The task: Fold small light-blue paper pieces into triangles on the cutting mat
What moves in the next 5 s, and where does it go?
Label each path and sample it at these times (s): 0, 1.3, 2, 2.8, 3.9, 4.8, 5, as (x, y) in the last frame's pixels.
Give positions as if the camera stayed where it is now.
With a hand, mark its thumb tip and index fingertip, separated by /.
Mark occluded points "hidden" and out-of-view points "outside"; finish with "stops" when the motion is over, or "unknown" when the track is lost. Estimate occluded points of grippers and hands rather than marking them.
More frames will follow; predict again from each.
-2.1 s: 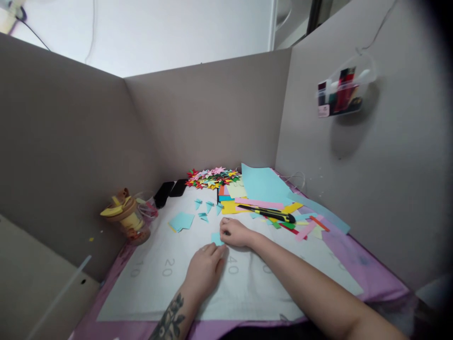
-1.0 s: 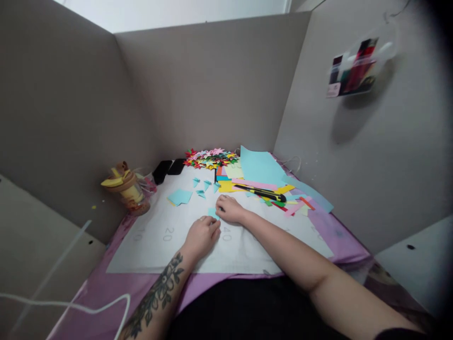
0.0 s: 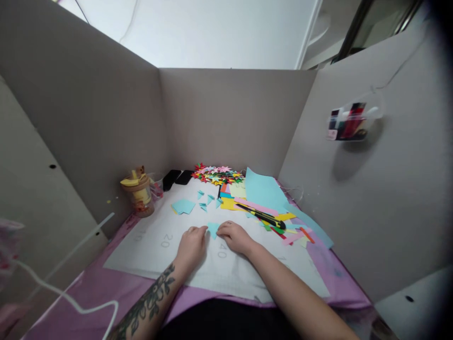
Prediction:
left hand: (203, 236)/(209, 230) (205, 227)/(200, 215) (214, 234)/(214, 234) (215, 228)/(215, 230) (216, 228)/(215, 228) (210, 219)/(212, 216) (212, 228)/(213, 226)

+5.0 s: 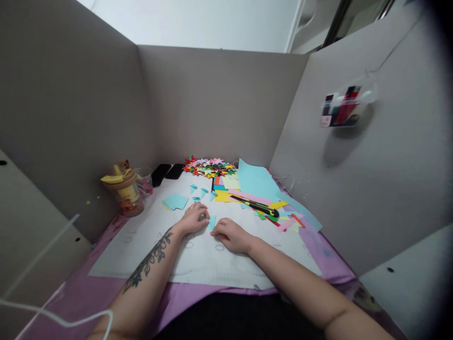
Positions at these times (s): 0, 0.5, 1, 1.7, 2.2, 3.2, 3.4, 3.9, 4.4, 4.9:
small light-blue paper piece: (212, 223) (214, 205) (211, 210) (212, 210) (214, 217) (212, 212) (212, 212) (213, 214) (211, 212) (210, 212)
left hand: (207, 221)/(208, 219) (210, 211)/(210, 212) (214, 214)/(211, 205) (208, 212)/(208, 211) (203, 217)/(213, 218) (214, 217)/(210, 211) (214, 217)/(211, 211) (216, 218)/(215, 213) (214, 215)/(213, 209) (213, 215)/(214, 210)
right hand: (219, 236)/(212, 236) (221, 214)/(221, 217) (220, 216)/(220, 220) (225, 212)/(222, 210) (221, 216)/(218, 216) (220, 216)/(219, 217) (221, 216)/(219, 216) (221, 216)/(221, 213) stops

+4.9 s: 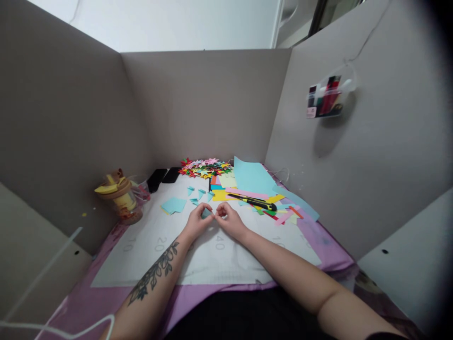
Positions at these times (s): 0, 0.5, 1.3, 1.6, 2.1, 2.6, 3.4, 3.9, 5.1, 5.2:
small light-blue paper piece: (207, 213) (206, 212) (209, 201) (211, 201) (211, 200) (211, 201) (210, 201) (210, 202) (211, 206) (211, 206)
left hand: (211, 215)/(211, 211) (210, 213)/(206, 208) (203, 206)/(202, 209) (205, 208)/(204, 210) stops
right hand: (218, 216)/(218, 212) (218, 216)/(219, 210) (207, 206)/(211, 205) (208, 206)/(213, 204) (208, 206)/(213, 202) (208, 205)/(213, 202) (212, 207)/(214, 196) (210, 209)/(213, 200) stops

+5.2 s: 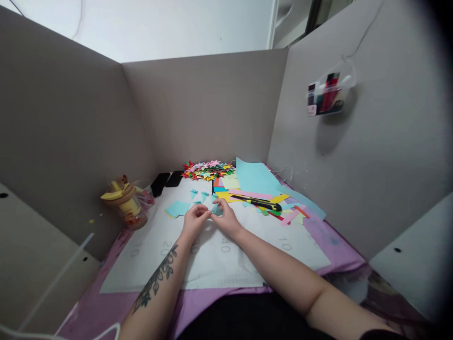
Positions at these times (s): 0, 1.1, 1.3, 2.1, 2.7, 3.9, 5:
right hand: (212, 215)/(213, 204) (216, 211)/(218, 202) (216, 212)/(216, 204) (212, 213)/(215, 203) (215, 210)/(218, 202) stops

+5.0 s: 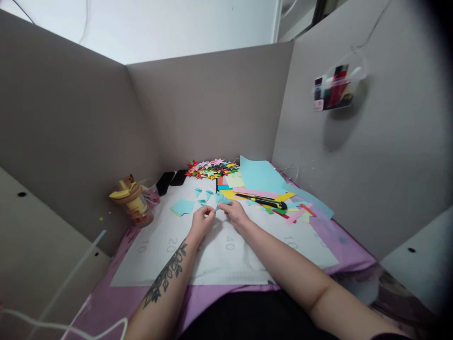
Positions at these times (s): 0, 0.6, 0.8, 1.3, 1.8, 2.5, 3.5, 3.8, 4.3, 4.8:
small light-blue paper piece: (222, 201) (219, 199) (216, 202) (218, 218) (215, 214) (214, 210) (217, 212) (214, 219) (214, 214) (214, 209)
left hand: (213, 212)/(216, 214) (216, 213)/(218, 214) (205, 206)/(208, 205) (216, 212)/(213, 208) (214, 214)/(212, 211) (210, 211)/(213, 206) (214, 211)/(209, 206) (213, 211)/(213, 210) (214, 211)/(210, 207) (213, 209)/(210, 206)
right hand: (218, 205)/(220, 205) (218, 203)/(222, 206) (221, 204)/(219, 203) (222, 211)/(219, 206) stops

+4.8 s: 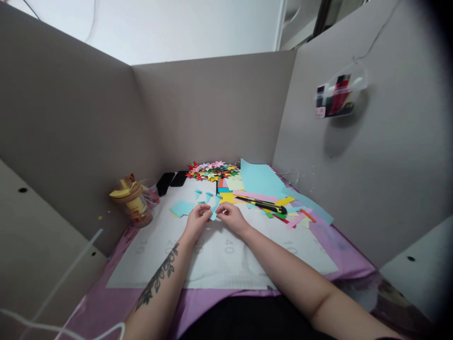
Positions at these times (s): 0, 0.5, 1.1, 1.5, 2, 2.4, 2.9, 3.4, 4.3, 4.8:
left hand: (213, 211)/(210, 208) (208, 213)/(210, 209) (211, 215)/(212, 212) (211, 214)/(210, 214) (213, 213)/(206, 211) (214, 214)/(208, 206) (215, 216)/(214, 214) (213, 214)/(215, 217) (211, 211)/(212, 214) (208, 209)/(207, 209)

